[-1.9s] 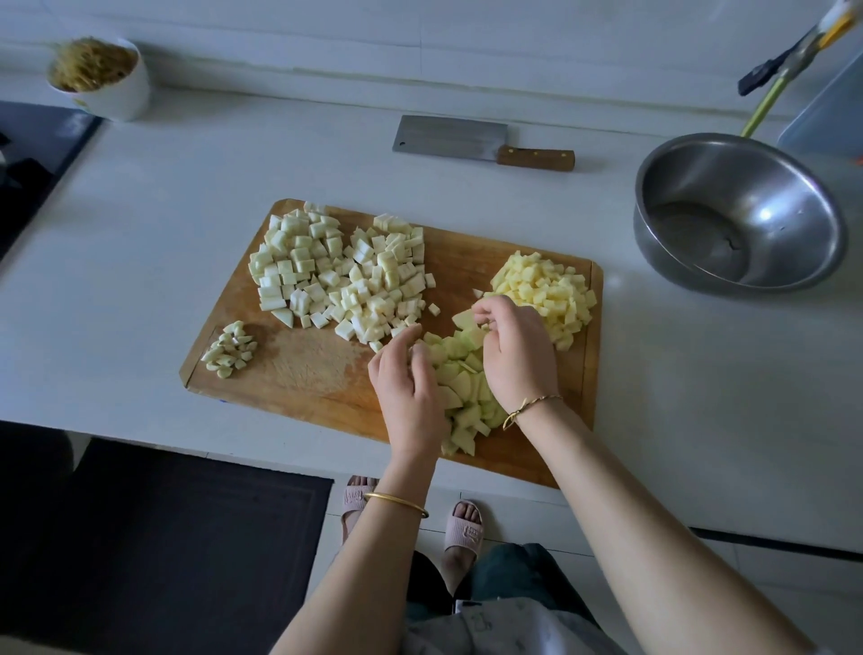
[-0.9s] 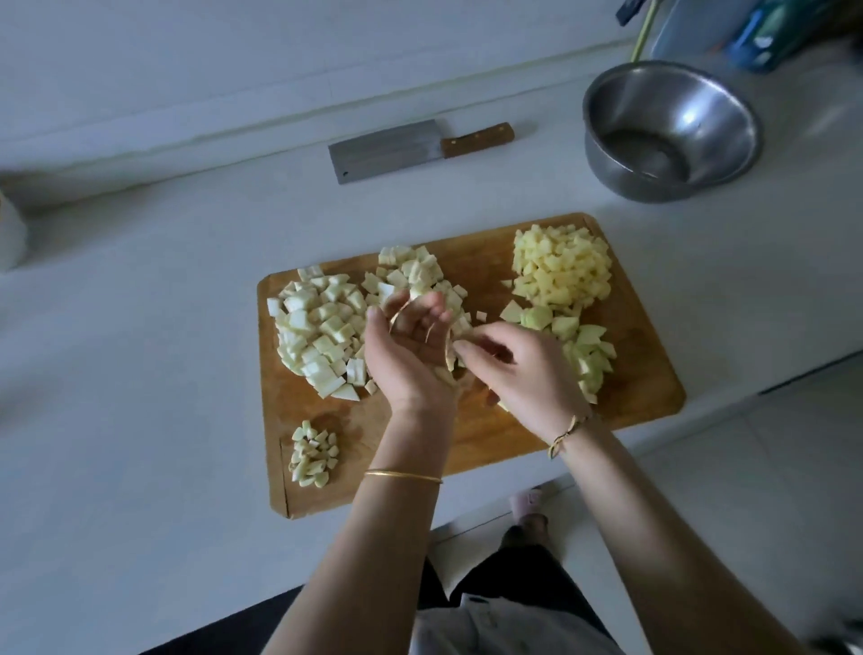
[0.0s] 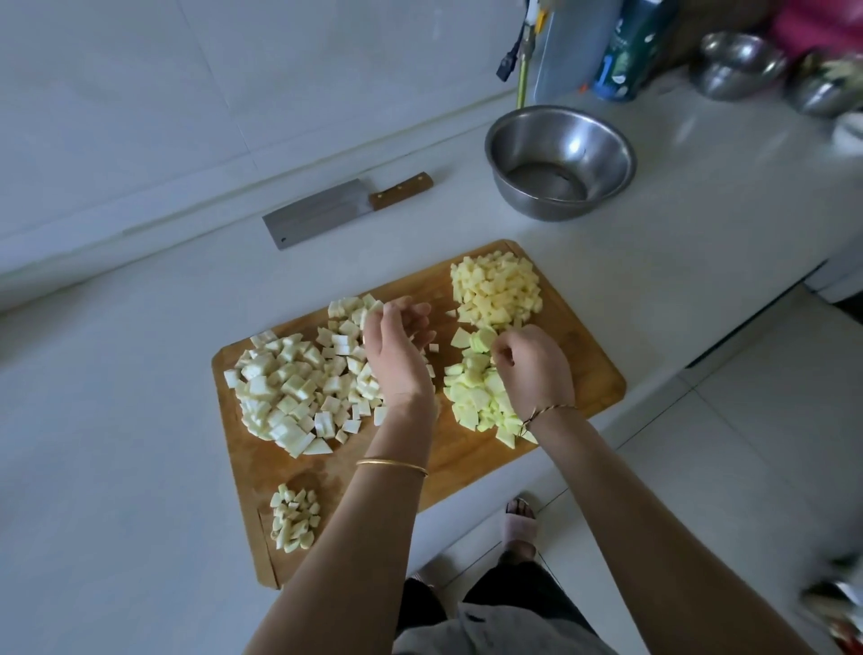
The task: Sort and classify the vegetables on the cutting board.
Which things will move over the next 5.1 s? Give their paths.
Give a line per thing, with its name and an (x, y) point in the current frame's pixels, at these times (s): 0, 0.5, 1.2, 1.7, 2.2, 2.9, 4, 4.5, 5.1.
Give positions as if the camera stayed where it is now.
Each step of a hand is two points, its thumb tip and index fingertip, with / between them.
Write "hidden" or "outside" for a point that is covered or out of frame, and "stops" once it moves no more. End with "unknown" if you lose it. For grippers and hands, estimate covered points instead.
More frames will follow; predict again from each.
left hand: (395, 313)/(413, 305) (331, 329)/(336, 323) (220, 367)/(220, 344) (363, 287)/(375, 271) (366, 295)/(379, 300) (323, 302)/(332, 314) (286, 296)/(306, 284) (278, 302)/(305, 290) (260, 302)/(281, 283)
right hand: (503, 347)/(497, 346) (461, 347)/(447, 329) (395, 355)/(428, 336) (387, 331)/(400, 316) (376, 325)/(389, 314) (327, 313)/(328, 315) (333, 262)/(323, 281) (372, 257)/(348, 262) (299, 297)/(293, 304)

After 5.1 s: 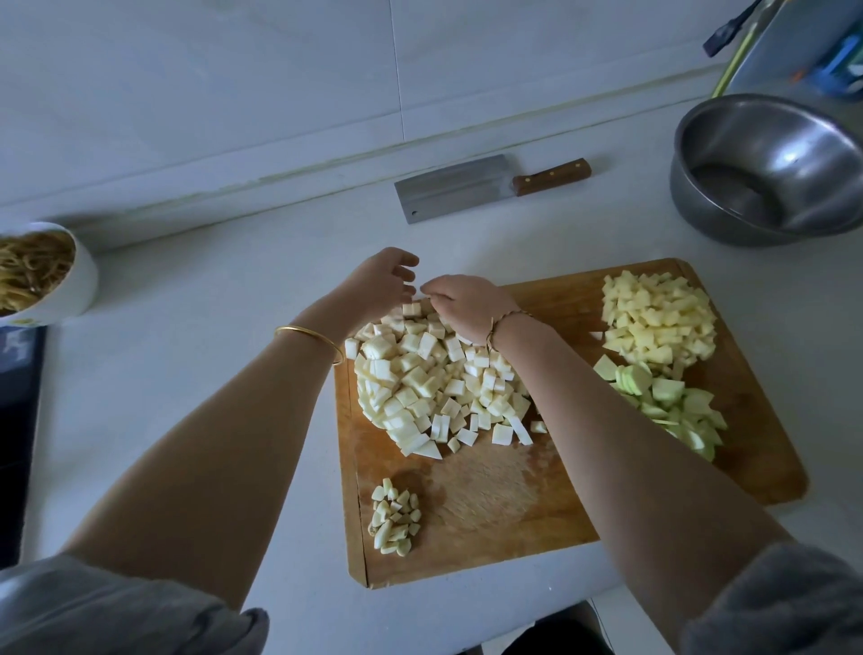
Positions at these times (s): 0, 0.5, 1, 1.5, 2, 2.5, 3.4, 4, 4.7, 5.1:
pile of white vegetable cubes: (434, 378) (437, 383) (437, 380) (462, 376) stops
pile of pale green vegetable slices: (670, 408) (670, 408) (670, 408) (670, 408) (670, 408) (670, 408) (670, 408) (670, 408) (702, 455) (691, 454)
left hand: (392, 284)/(413, 265) (386, 297)/(406, 280) (385, 295)/(404, 280) (395, 288)/(417, 262) (457, 262)/(468, 261) (474, 281)/(470, 275) (508, 267)/(506, 277) (643, 371)/(628, 350) (627, 381)/(614, 344) (624, 373)/(620, 357)
right hand: (436, 287)/(423, 291) (432, 301)/(407, 301) (443, 289)/(415, 284) (559, 295)/(521, 271) (536, 308)/(512, 290) (530, 305)/(517, 292) (585, 332)/(551, 303) (689, 376)/(678, 397) (665, 392)/(651, 389) (660, 395)/(646, 392)

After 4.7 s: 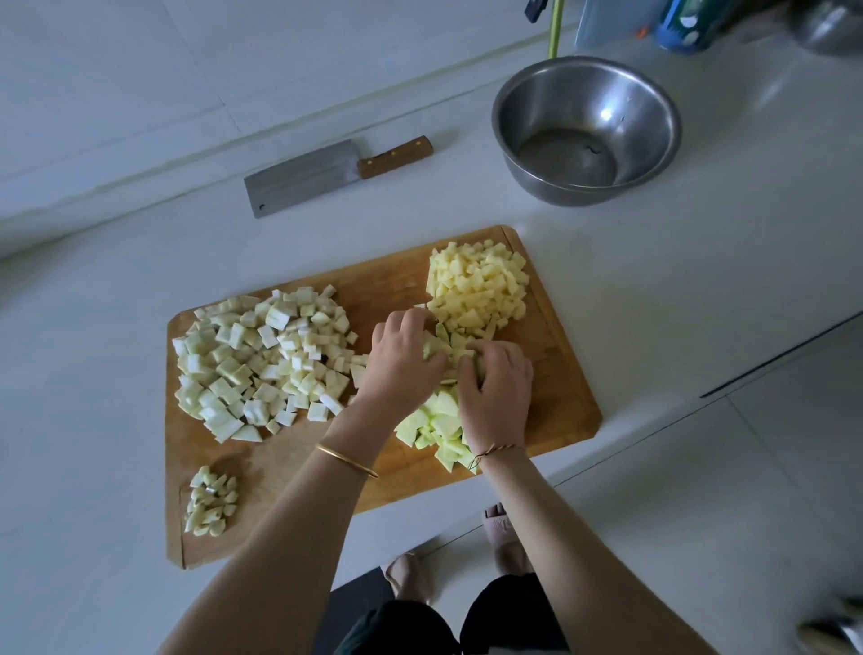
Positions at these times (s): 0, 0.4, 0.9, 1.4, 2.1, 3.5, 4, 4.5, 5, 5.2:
left hand: (437, 348)/(430, 315) (435, 342)/(432, 327) (436, 329)/(423, 317) (433, 333)/(422, 336) (434, 330)/(425, 344) (421, 327)/(424, 327) (434, 321)/(427, 314) (411, 314)/(418, 301) (387, 310)/(400, 295) (361, 318)/(382, 312)
right hand: (468, 355)/(464, 354) (463, 358)/(458, 357) (457, 353)/(438, 368) (486, 353)/(466, 338) (472, 340)/(449, 335) (497, 330)/(475, 329) (488, 340)/(459, 323) (505, 329)/(477, 337) (484, 325)/(457, 333) (482, 320)/(457, 329)

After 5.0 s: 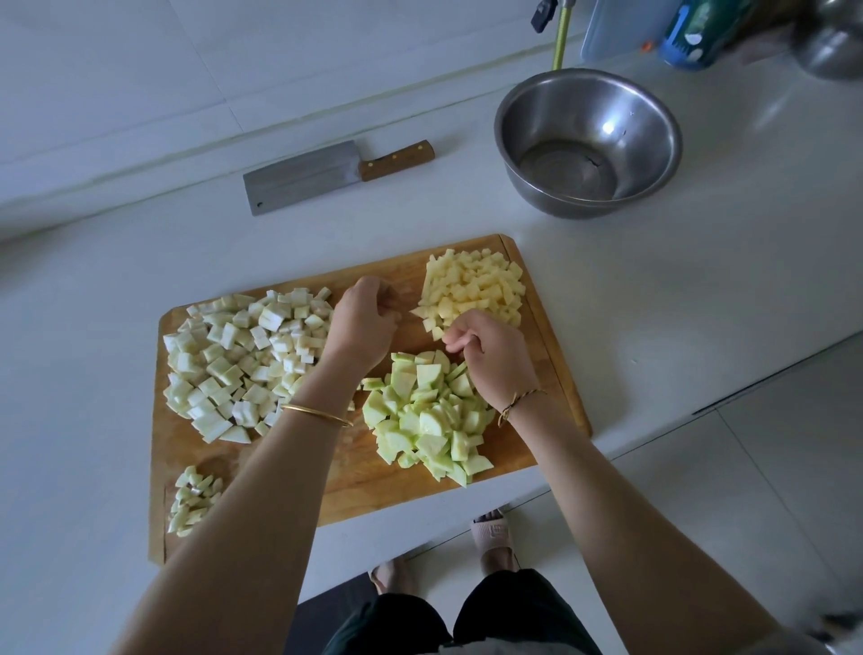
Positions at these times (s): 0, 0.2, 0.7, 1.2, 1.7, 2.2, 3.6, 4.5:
left hand: (382, 315)/(395, 301) (355, 323)/(376, 318) (356, 373)/(365, 364) (358, 372)/(377, 361) (334, 412)/(339, 396) (348, 438)/(357, 411) (343, 437)/(344, 423) (349, 416)/(356, 386)
right hand: (478, 334)/(451, 341) (476, 330)/(450, 338) (408, 349)/(378, 346) (412, 348)/(375, 335) (395, 374)/(365, 383) (411, 349)/(377, 359) (366, 338)/(356, 343) (415, 343)/(380, 350)

